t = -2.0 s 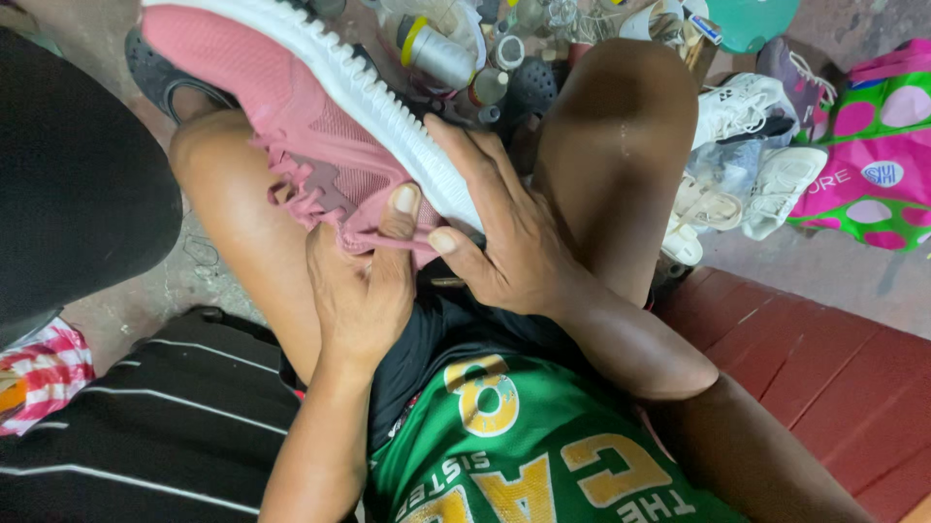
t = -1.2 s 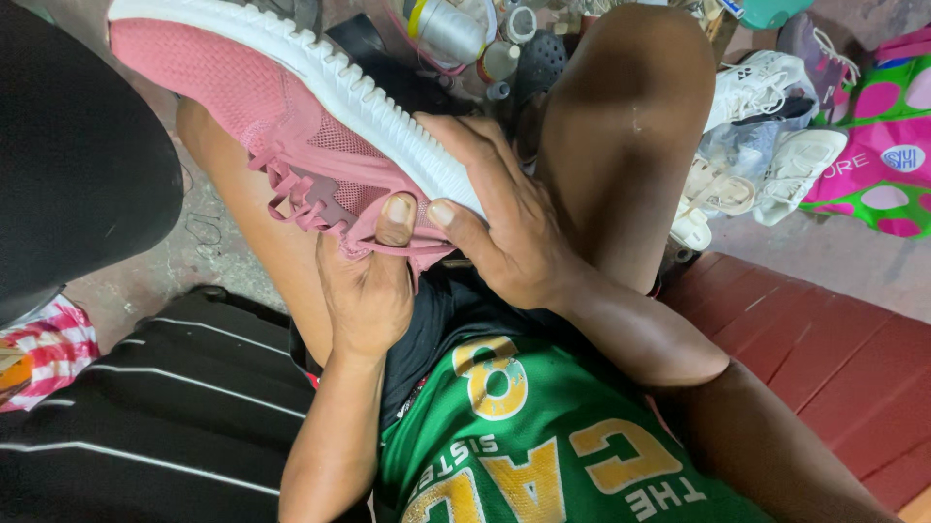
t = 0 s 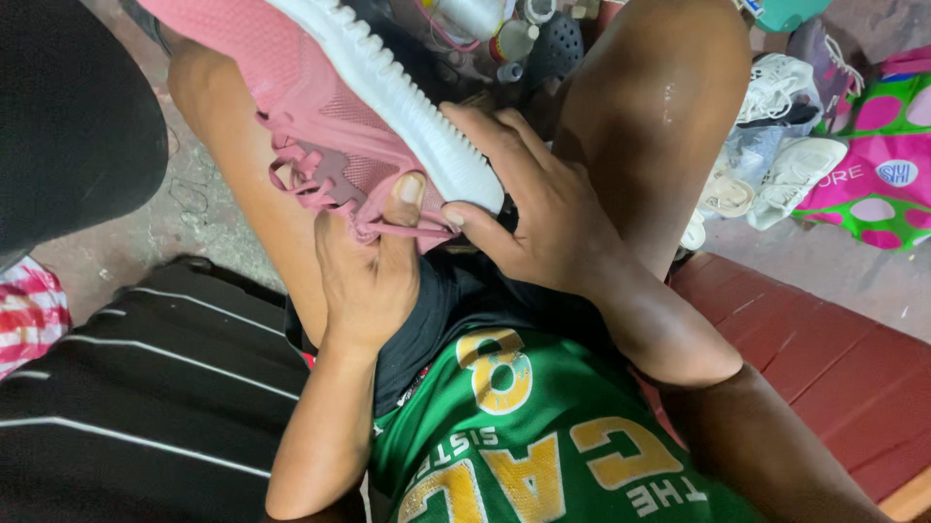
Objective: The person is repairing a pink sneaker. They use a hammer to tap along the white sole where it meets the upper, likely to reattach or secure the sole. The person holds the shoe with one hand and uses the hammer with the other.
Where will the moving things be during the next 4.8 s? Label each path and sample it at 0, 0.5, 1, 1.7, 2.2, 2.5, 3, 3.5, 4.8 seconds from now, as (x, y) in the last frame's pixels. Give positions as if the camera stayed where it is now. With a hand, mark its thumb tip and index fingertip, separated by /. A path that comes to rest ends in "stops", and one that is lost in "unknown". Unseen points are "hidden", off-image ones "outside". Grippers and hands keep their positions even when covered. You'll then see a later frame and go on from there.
pink sneaker with white sole: (342, 109) (322, 110) (313, 107) (329, 121) (333, 124) (337, 127) (339, 137) (317, 126) (358, 56)
left hand: (421, 184)/(412, 227) (417, 183)/(420, 206) (417, 194)/(419, 205) (409, 200)/(413, 207) (401, 199)/(401, 190) (392, 202)/(410, 204) (396, 206)/(393, 186) (363, 175)/(373, 213) (395, 129)/(416, 151)
right hand: (449, 208)/(455, 106) (457, 203)/(440, 96) (451, 205)/(437, 106) (442, 205)/(439, 117) (438, 213)/(437, 125) (444, 204)/(437, 125) (430, 203)/(421, 128) (446, 237)/(433, 115) (504, 193)/(490, 77)

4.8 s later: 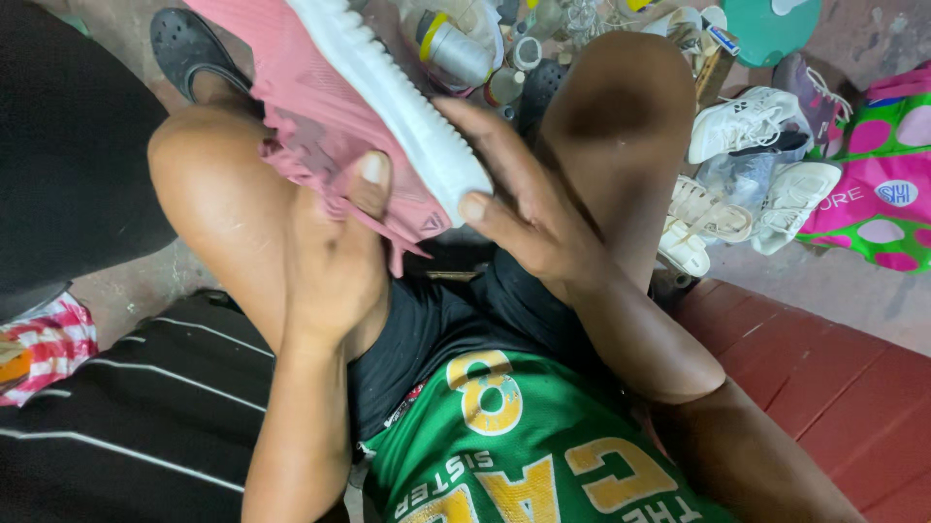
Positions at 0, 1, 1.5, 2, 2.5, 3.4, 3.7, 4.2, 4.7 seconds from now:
pink sneaker with white sole: (349, 109) (391, 124) (361, 110) (382, 108) (380, 108) (417, 124) (410, 120) (413, 133) (393, 145)
left hand: (381, 165)/(401, 184) (439, 210)/(436, 203) (387, 164)/(406, 180) (428, 154)/(444, 180) (421, 163)/(442, 194) (454, 204)/(452, 174) (418, 157)/(432, 108) (367, 105)/(410, 79) (385, 127)/(390, 102)
right hand: (473, 214)/(459, 122) (460, 173)/(461, 129) (457, 193)/(456, 112) (493, 158)/(468, 125) (464, 177)/(464, 133) (491, 102)/(455, 63) (454, 119)/(450, 8) (435, 124)/outside (404, 79)/outside

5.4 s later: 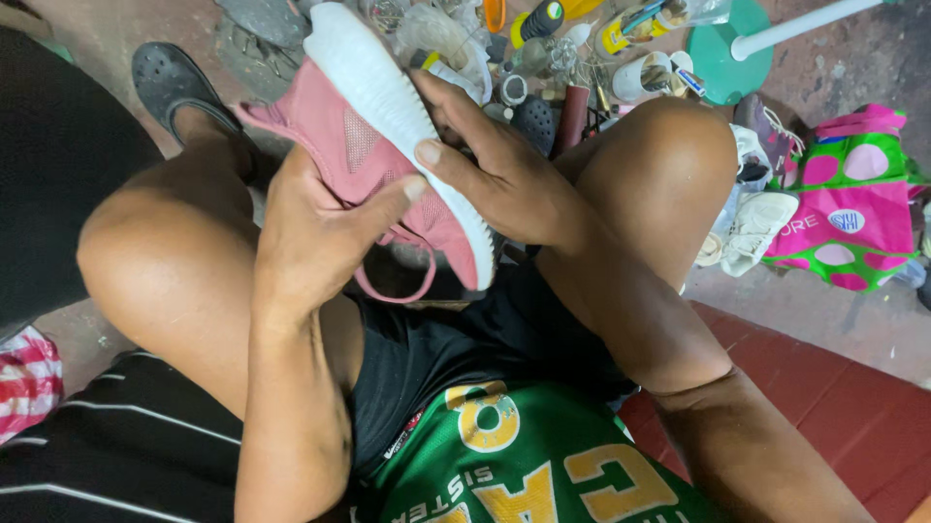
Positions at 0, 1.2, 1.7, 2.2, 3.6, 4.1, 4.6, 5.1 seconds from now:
pink sneaker with white sole: (381, 153) (414, 140) (419, 104) (405, 123) outside outside outside outside
metal cobbler's shoe last stand: (265, 36) (265, 36) (265, 36) (265, 36) (277, 31) (274, 32) (260, 74) (259, 112)
left hand: (410, 187)/(389, 133) (413, 224)/(422, 196) (401, 198)/(401, 153) (345, 129)/(295, 89) (237, 2)/outside (290, 42)/outside (284, 60)/(237, 104) outside
right hand: (427, 154)/(418, 79) (540, 75)/(436, 113) (494, 86)/(440, 53) (503, 93)/(428, 67) outside outside outside outside

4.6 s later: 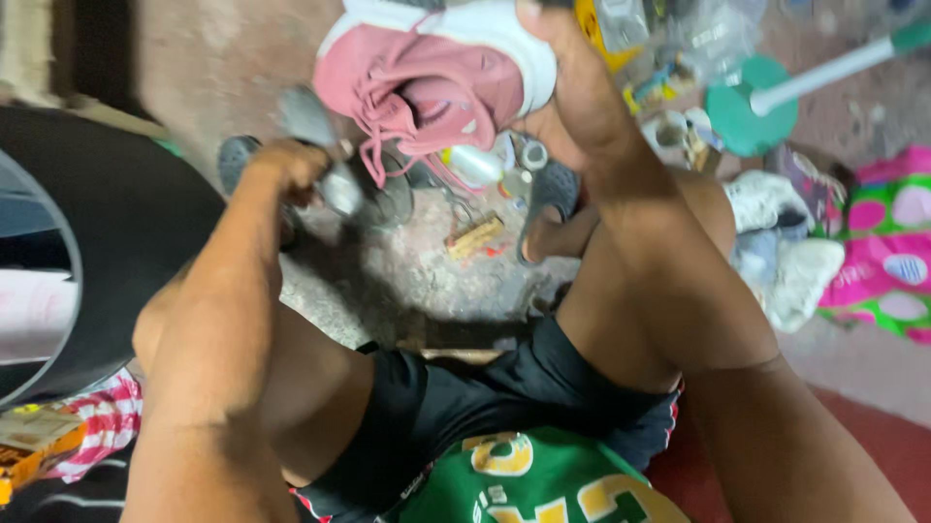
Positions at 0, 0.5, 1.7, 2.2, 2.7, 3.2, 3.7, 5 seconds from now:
pink sneaker with white sole: (433, 80) (379, 68) (289, 67) (329, 135) (351, 178) (351, 178) (351, 178) (327, 164)
wooden-handled hammer: (533, 304) (533, 304) (533, 304) (533, 304) (533, 304) (533, 304) hidden (579, 115)
metal cobbler's shoe last stand: (332, 160) (328, 188) (328, 188) (328, 188) (328, 188) (328, 188) (328, 188) hidden
left hand: (351, 147)/(314, 184) (113, 88)/(148, 98) outside/(26, 88) (146, 24)/(168, 44) (234, 165)/(239, 165) (300, 208)/(297, 211) (283, 125)/(275, 124) (347, 216)/(315, 183)
right hand: (532, 7)/(462, 16) outside/(427, 13) (277, 46)/(278, 18) (353, 213)/(325, 147) (423, 195)/(422, 149) (595, 178)/(591, 177) (599, 303)/(599, 298) (569, 130)/(611, 70)

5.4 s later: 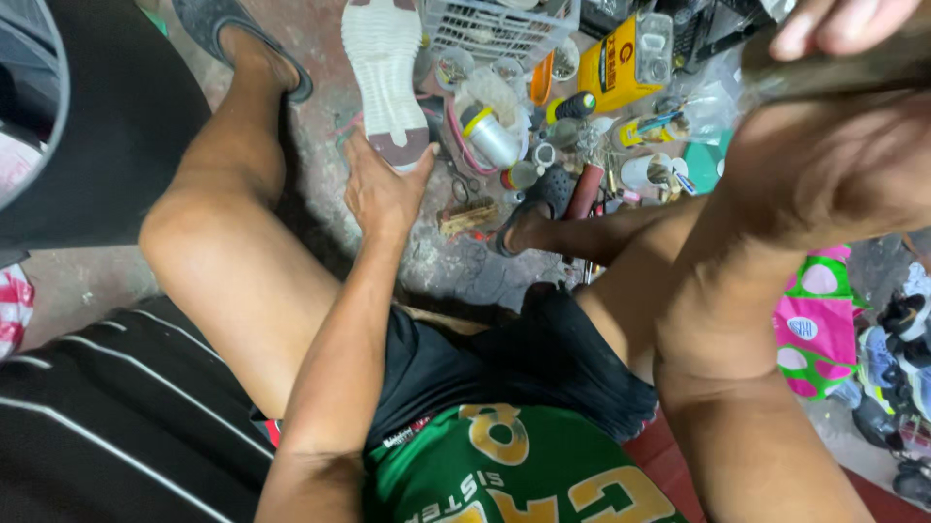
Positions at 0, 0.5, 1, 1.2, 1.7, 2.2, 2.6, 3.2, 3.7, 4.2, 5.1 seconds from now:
pink sneaker with white sole: (387, 80) (379, 55) (387, 87) (386, 79) (382, 89) (380, 74) (377, 62) (367, 82) (379, 89) (379, 98) (382, 78)
wooden-handled hammer: (836, 65) outside (438, 57) (646, 61) (814, 119) (587, 152) (546, 145) (478, 160) (430, 159) (389, 210) (395, 145)
left hand: (434, 155)/(357, 123) (435, 142)/(365, 110) (439, 159)/(371, 128) (434, 157)/(371, 129) (430, 164)/(355, 118) (430, 155)/(352, 100) (414, 129)/(348, 84) (381, 125)/(343, 100) (398, 149)/(361, 123) (408, 164)/(375, 147) (390, 157)/(372, 143)
right hand: (576, 111)/(600, 71) (470, 107)/(470, 96) (475, 112)/(482, 121) (500, 133)/(493, 145) (737, 174)/(661, 141) (505, 167)/(494, 162) (513, 176)/(511, 150) (456, 200)/(450, 208) (429, 186)/(425, 173) (387, 223)/(393, 219) (401, 176)/(411, 183)

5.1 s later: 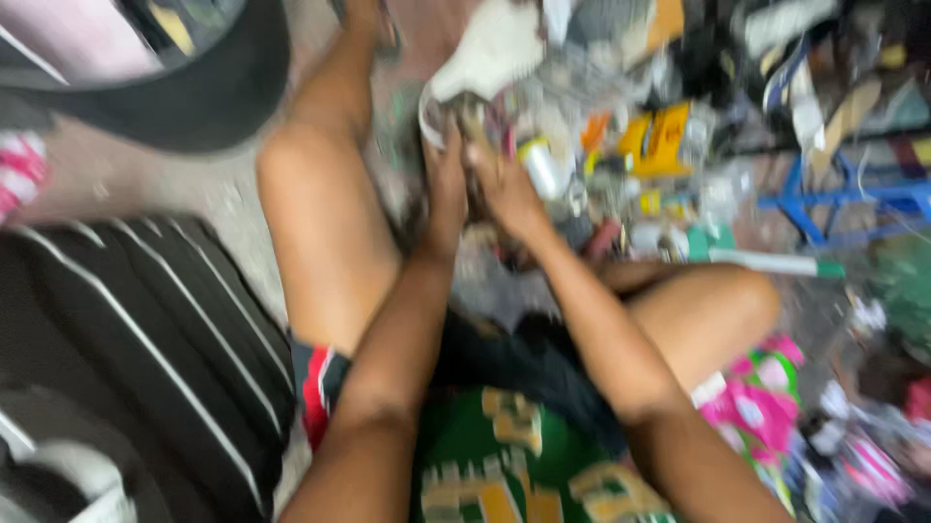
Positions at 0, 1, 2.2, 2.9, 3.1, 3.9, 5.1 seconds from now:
pink sneaker with white sole: (483, 65) (490, 89) (492, 64) (534, 53) (518, 47) (507, 47) (513, 65)
wooden-handled hammer: (471, 128) (501, 64) (558, 58) (502, 104) (507, 162) (490, 124) (505, 117)
left hand: (459, 137)/(442, 119) (475, 129)/(452, 112) (502, 118)/(457, 72) (500, 115)/(464, 68) (502, 114)/(462, 60) (485, 107)/(456, 61) (501, 135)/(446, 81)
right hand: (478, 155)/(478, 165) (522, 117)/(518, 138) (538, 130)/(534, 111) (504, 139)/(512, 143) (526, 164)/(520, 175) (495, 159)/(495, 149) (508, 147)/(510, 161)

